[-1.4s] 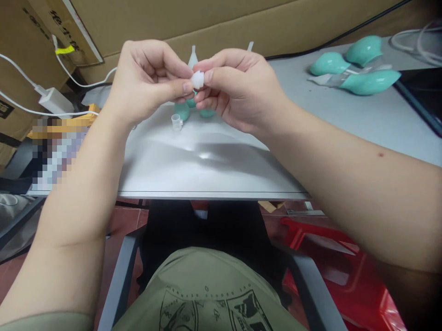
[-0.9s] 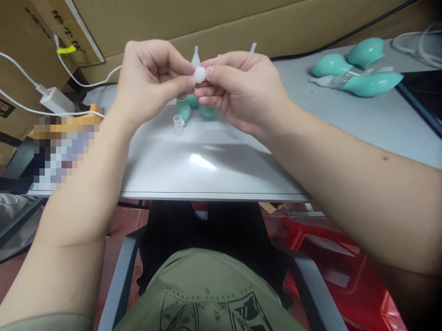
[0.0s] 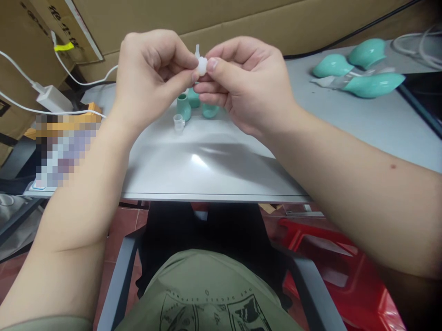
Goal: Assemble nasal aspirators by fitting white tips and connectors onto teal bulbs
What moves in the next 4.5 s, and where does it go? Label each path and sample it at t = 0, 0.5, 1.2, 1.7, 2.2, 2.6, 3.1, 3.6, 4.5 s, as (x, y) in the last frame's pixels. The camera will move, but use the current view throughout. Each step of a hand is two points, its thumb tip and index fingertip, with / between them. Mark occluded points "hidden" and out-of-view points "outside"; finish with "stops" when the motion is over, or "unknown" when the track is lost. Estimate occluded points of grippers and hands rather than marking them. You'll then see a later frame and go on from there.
small white tip: (202, 66) (202, 67) (205, 72) (202, 76) (202, 78) (202, 76) (201, 76) (185, 121) (179, 139)
left hand: (212, 82)/(198, 74) (210, 75)/(200, 72) (206, 93)/(202, 70) (207, 90)/(200, 79) (209, 85)/(200, 81) (204, 81)/(198, 84) (212, 80)/(198, 89) (184, 116)/(186, 118) (199, 93)/(180, 100)
right hand: (196, 56)/(209, 63) (201, 52)/(211, 66) (200, 58)/(203, 64) (191, 65)/(203, 74) (193, 62)/(202, 79) (194, 58)/(206, 76) (191, 75)/(198, 75) (197, 129)/(193, 132) (204, 37)/(202, 11)

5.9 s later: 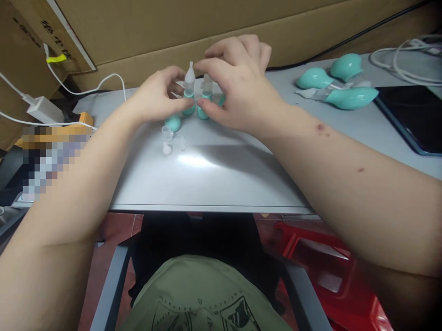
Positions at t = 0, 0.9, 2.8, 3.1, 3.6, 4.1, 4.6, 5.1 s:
teal bulb: (188, 105) (191, 102) (190, 118) (189, 121) stops
white pointed nozzle tip: (190, 74) (219, 71) (217, 95) (211, 101) (210, 94) (213, 83) (193, 135) (194, 137)
clear plastic connector: (189, 88) (203, 89) (202, 115) (197, 121) (192, 107) (191, 96) (182, 83) (193, 105)
left hand: (187, 108)/(189, 89) (209, 99)/(214, 85) (197, 114)/(198, 114) (195, 119)/(193, 120) (201, 114)/(198, 123) (207, 100)/(193, 111) (192, 91)/(188, 89) (190, 117)/(202, 105)
right hand: (200, 99)/(190, 73) (193, 71)/(200, 74) (181, 103)/(205, 108) (178, 114)/(198, 116) (182, 101)/(202, 95) (182, 85)/(213, 83) (182, 142)/(193, 139) (191, 144)/(191, 141)

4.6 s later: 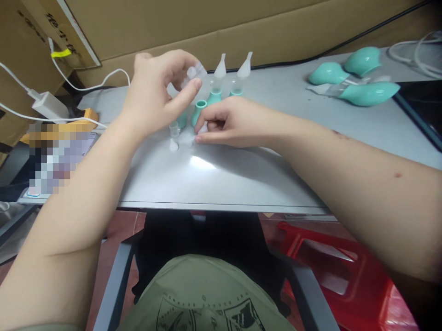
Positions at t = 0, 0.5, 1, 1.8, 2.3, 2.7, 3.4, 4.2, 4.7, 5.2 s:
white pointed nozzle tip: (202, 131) (202, 133) (203, 138) (203, 142) stops
clear plastic connector: (194, 74) (205, 98) (200, 101) (199, 100) (199, 101) (201, 103) (202, 106) (203, 103) (201, 97) (200, 91)
left hand: (205, 83)/(199, 82) (201, 112)/(213, 100) (202, 113)/(207, 102) (197, 115)/(194, 107) (203, 117)/(197, 112) (200, 122)/(198, 114) (199, 124)/(198, 112) (203, 121)/(200, 112) (204, 114)/(196, 106) (213, 107)/(198, 98)
right hand: (191, 139)/(202, 136) (199, 141)/(198, 138) (198, 142)/(203, 137) (188, 113)/(210, 105) (189, 114)/(211, 104) (191, 119)/(214, 107) (195, 114)/(215, 109) (194, 115)/(217, 107) (187, 111)/(213, 98) (189, 96)/(211, 91)

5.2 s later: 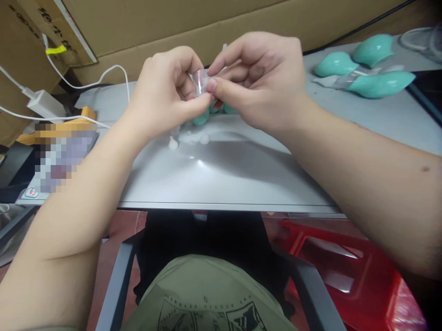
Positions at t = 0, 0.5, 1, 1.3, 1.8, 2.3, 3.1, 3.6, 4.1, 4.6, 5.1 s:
clear plastic connector: (200, 83) (201, 80) (202, 88) (203, 93) (201, 90) (200, 89) (202, 91) (200, 91) (202, 91) (203, 93) (205, 97)
left hand: (214, 101)/(198, 92) (224, 103)/(195, 92) (214, 110)/(196, 100) (208, 112)/(196, 105) (204, 108)/(197, 102) (205, 107)/(194, 102) (201, 112)/(198, 104) (205, 111)/(193, 102) (206, 111)/(194, 103) (239, 128)/(237, 118) (206, 117)/(199, 108)
right hand: (188, 88)/(213, 83) (192, 83)/(213, 86) (191, 95)/(215, 90) (202, 101)/(214, 97) (211, 90)/(214, 94) (207, 96)/(214, 93) (215, 96)/(221, 89) (218, 93)/(218, 91) (212, 95)/(218, 92) (213, 100)/(218, 92) (213, 108)/(222, 93)

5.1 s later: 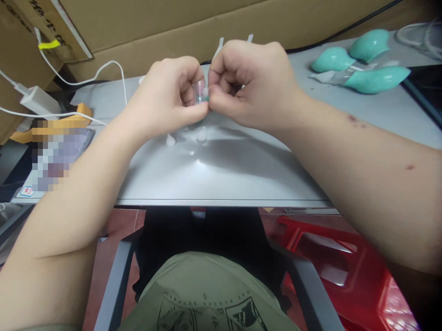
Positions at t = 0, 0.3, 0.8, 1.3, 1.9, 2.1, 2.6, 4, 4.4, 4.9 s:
clear plastic connector: (200, 91) (199, 91) (200, 94) (199, 94) (198, 90) (198, 90) (197, 91) (197, 86) (199, 78) (194, 76)
left hand: (202, 112)/(194, 102) (202, 112)/(194, 102) (202, 115)/(193, 105) (203, 115)/(193, 105) (201, 111)/(191, 102) (202, 110)/(191, 101) (202, 110)/(190, 101) (205, 103)/(191, 97) (218, 97)/(195, 93) (218, 92)/(192, 89)
right hand: (209, 103)/(218, 87) (201, 102)/(215, 89) (205, 103)/(215, 91) (206, 104)/(213, 91) (190, 101)/(209, 93) (196, 99)/(211, 93) (195, 101)/(208, 93) (202, 90)/(213, 87) (208, 79)/(210, 81) (190, 79)/(205, 85)

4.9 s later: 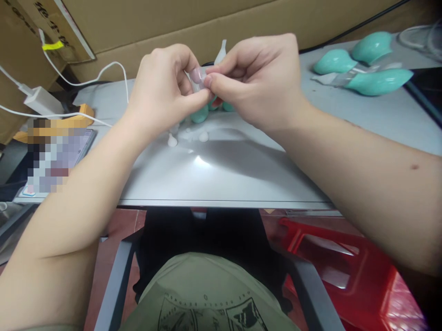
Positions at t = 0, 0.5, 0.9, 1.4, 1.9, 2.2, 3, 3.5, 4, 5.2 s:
clear plastic connector: (198, 77) (197, 77) (197, 80) (197, 76) (195, 79) (195, 81) (197, 81) (197, 84) (199, 88) (199, 78)
left hand: (222, 93)/(195, 91) (212, 94)/(194, 90) (218, 96)/(192, 89) (211, 92)/(192, 89) (215, 94)/(192, 87) (209, 97)/(192, 90) (219, 102)/(194, 91) (220, 101)/(194, 93) (212, 107)/(196, 99) (216, 99)/(195, 90)
right hand: (194, 81)/(209, 86) (205, 79)/(209, 83) (201, 82)/(210, 84) (205, 78)/(204, 82) (206, 81)/(207, 83) (204, 84)/(208, 84) (200, 87)/(210, 85) (195, 93)/(212, 91) (200, 91)/(215, 91) (200, 84)/(215, 89)

